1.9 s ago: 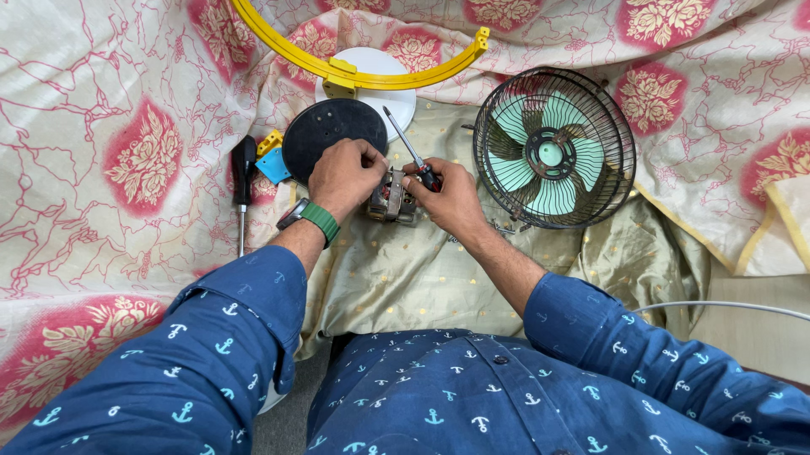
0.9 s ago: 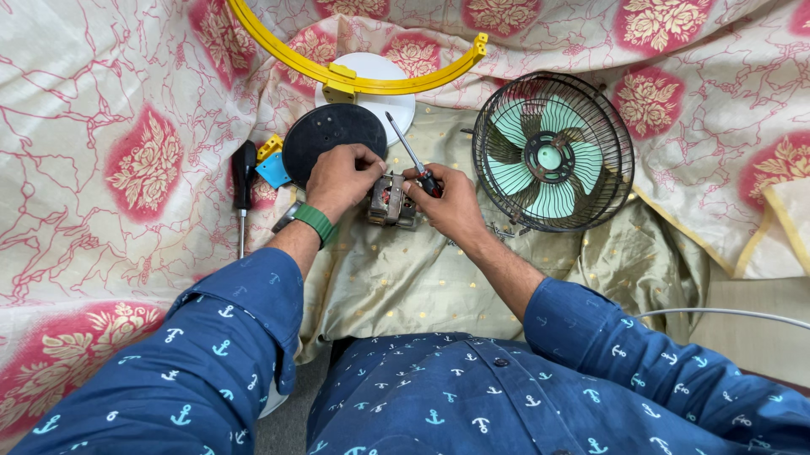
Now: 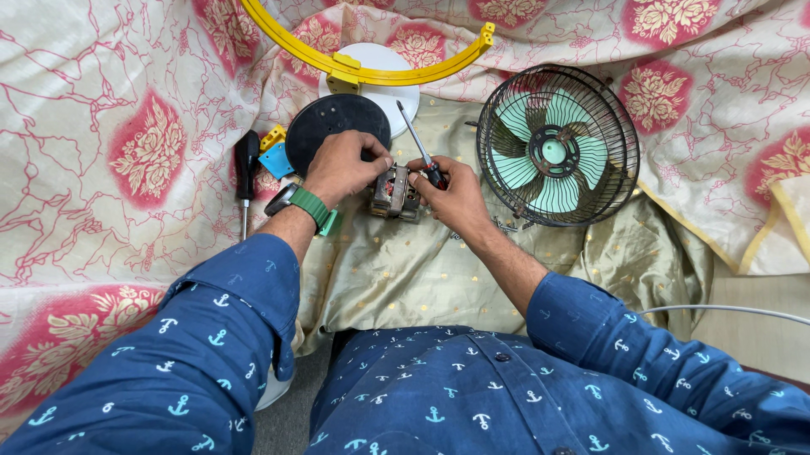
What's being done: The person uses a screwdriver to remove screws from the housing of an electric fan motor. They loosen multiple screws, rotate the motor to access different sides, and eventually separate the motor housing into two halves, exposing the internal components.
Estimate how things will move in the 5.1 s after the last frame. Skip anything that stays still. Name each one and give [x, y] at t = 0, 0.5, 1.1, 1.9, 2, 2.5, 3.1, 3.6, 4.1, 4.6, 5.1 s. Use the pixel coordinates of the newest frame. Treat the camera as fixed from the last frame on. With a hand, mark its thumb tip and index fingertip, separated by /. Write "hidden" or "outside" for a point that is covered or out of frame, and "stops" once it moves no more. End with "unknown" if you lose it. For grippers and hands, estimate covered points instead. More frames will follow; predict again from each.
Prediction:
red and black handled screwdriver: [425, 155] [429, 153] [424, 155] [423, 156] [424, 156] [430, 153] [453, 157] [475, 172] [499, 189] [482, 215] [481, 212]
small silver screw: hidden hidden hidden hidden hidden hidden [430, 173] [446, 182] [469, 199] [465, 229] hidden
left hand: [388, 163]/[383, 158] [388, 167]/[388, 161] [386, 169]/[387, 166] [381, 170]/[388, 168] [383, 170]/[387, 168] [383, 168]/[386, 165] [402, 153]/[396, 153] [445, 172]/[441, 170] [458, 212]/[455, 209] [458, 234]/[454, 231] [448, 204]/[444, 188]
right hand: [411, 180]/[410, 169] [417, 175]/[419, 172] [417, 176]/[420, 175] [416, 175]/[424, 171] [418, 175]/[427, 173] [426, 179]/[429, 177] [431, 186]/[436, 181] [453, 194]/[451, 185] [474, 209]/[478, 204] [468, 234]/[473, 231] [465, 226]/[469, 226]

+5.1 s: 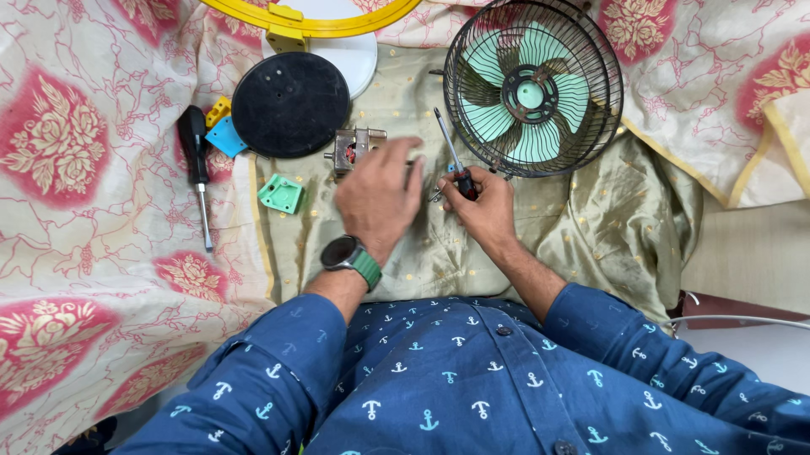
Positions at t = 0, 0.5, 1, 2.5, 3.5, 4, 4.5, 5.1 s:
metal fan motor: [359, 152] [364, 159] [352, 149] [397, 187] [391, 184] [392, 183] [390, 197] [406, 165]
red and black handled screwdriver: [458, 166] [450, 162] [441, 160] [432, 158] [419, 159] [421, 156] [422, 159] [449, 156]
left hand: [418, 162]/[412, 145] [393, 171]/[336, 129] [375, 159]/[323, 131] [413, 164]/[380, 150] [404, 172]/[381, 153] [407, 167]/[376, 153] [400, 156]/[388, 171] [359, 123]/[366, 136]
right hand: [442, 182]/[446, 182] [431, 169]/[436, 186] [420, 169]/[420, 184] [400, 192]/[414, 198] [392, 202]/[402, 182] [389, 197]/[408, 178] [391, 194]/[407, 189] [427, 153]/[430, 175]

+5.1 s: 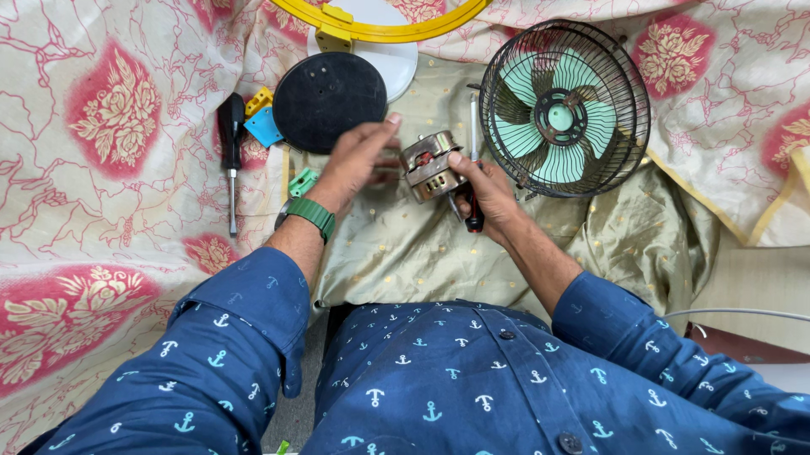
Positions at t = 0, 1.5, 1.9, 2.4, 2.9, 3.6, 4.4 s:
metal fan motor: [432, 166] [417, 156] [423, 162] [416, 182] stops
red and black handled screwdriver: [475, 162] [466, 151] [469, 154] [468, 152] [450, 158] [454, 155] [444, 145]
left hand: [393, 120]/[396, 135] [436, 171]/[388, 103] [438, 193]/[417, 108] [423, 203]/[414, 139] [424, 207]/[413, 152] [425, 210]/[412, 151] [435, 197]/[401, 153]
right hand: [454, 156]/[453, 179] [456, 175]/[446, 132] [457, 147]/[446, 149] [440, 170]/[445, 167] [431, 174]/[432, 168] [439, 178]/[433, 165] [429, 164]/[438, 161]

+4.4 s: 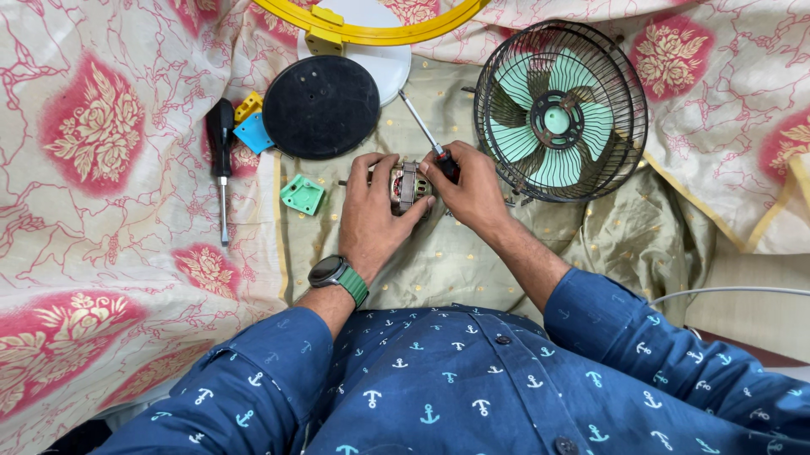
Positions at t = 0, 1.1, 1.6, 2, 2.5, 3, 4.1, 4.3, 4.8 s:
metal fan motor: [404, 186] [404, 181] [408, 169] [428, 175] [415, 168] [386, 158] [360, 144] stops
red and black handled screwdriver: [437, 148] [462, 172] [455, 169] [468, 174] [451, 176] [448, 172] [429, 189] stops
left hand: [429, 201]/[394, 157] [434, 179]/[387, 154] [434, 155]/[385, 155] [403, 150]/[394, 163] [400, 139]/[416, 151] [381, 130]/[383, 139] [370, 120]/[353, 127] [368, 124]/[356, 127] [362, 129]/[355, 132]
right hand: [422, 166]/[432, 164] [444, 173]/[443, 191] [423, 185]/[439, 179] [440, 176]/[442, 181] [444, 158]/[428, 186] [453, 166]/[429, 174] [439, 198]/[418, 186] stops

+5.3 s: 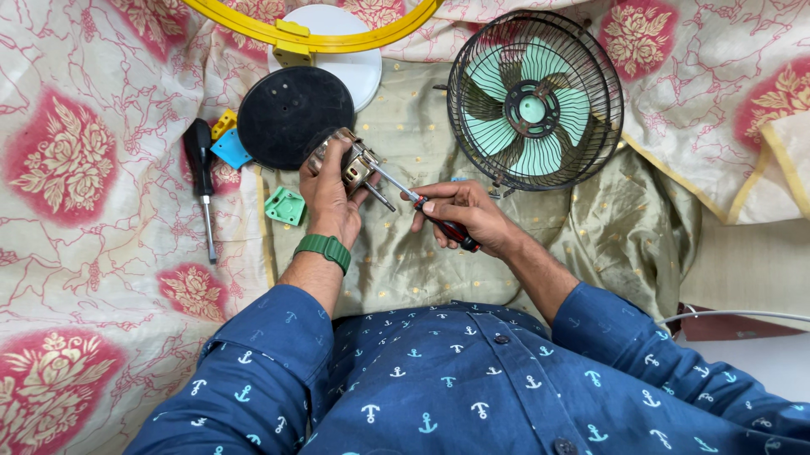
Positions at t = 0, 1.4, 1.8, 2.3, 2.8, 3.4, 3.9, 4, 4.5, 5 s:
right hand: [427, 207]/[409, 196] [419, 213]/[420, 217] [422, 203]/[411, 231] [416, 211]/[412, 218] [424, 197]/[417, 228] [427, 194]/[415, 222] [431, 187]/[417, 218] [427, 197]/[416, 218] [424, 200]/[411, 224] [423, 202]/[413, 221]

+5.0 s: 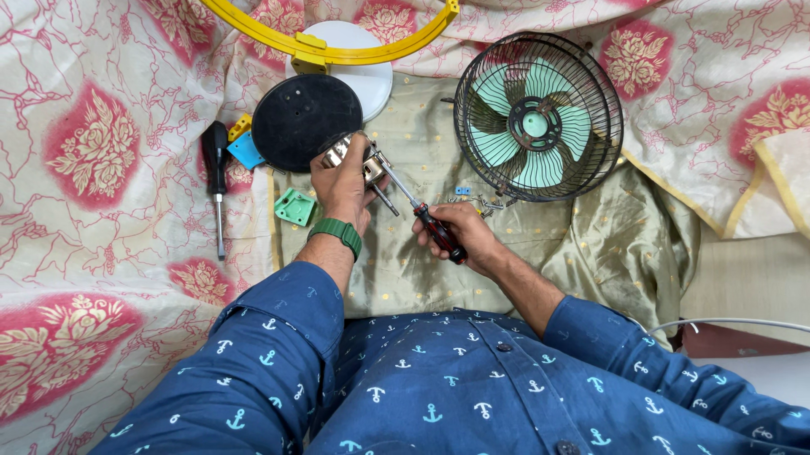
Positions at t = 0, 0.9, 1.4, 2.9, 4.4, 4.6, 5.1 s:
metal fan motor: [353, 161] [353, 160] [358, 160] [365, 164] stops
left hand: [367, 137]/[343, 146] [370, 137]/[345, 144] [375, 139]/[347, 147] [384, 144]/[352, 148] [373, 144]/[373, 139] [377, 141]/[372, 138] [392, 136]/[370, 143]
right hand: [429, 208]/[418, 226] [435, 207]/[418, 228] [435, 211]/[419, 235] [436, 213]/[419, 236] [441, 206]/[427, 219] stops

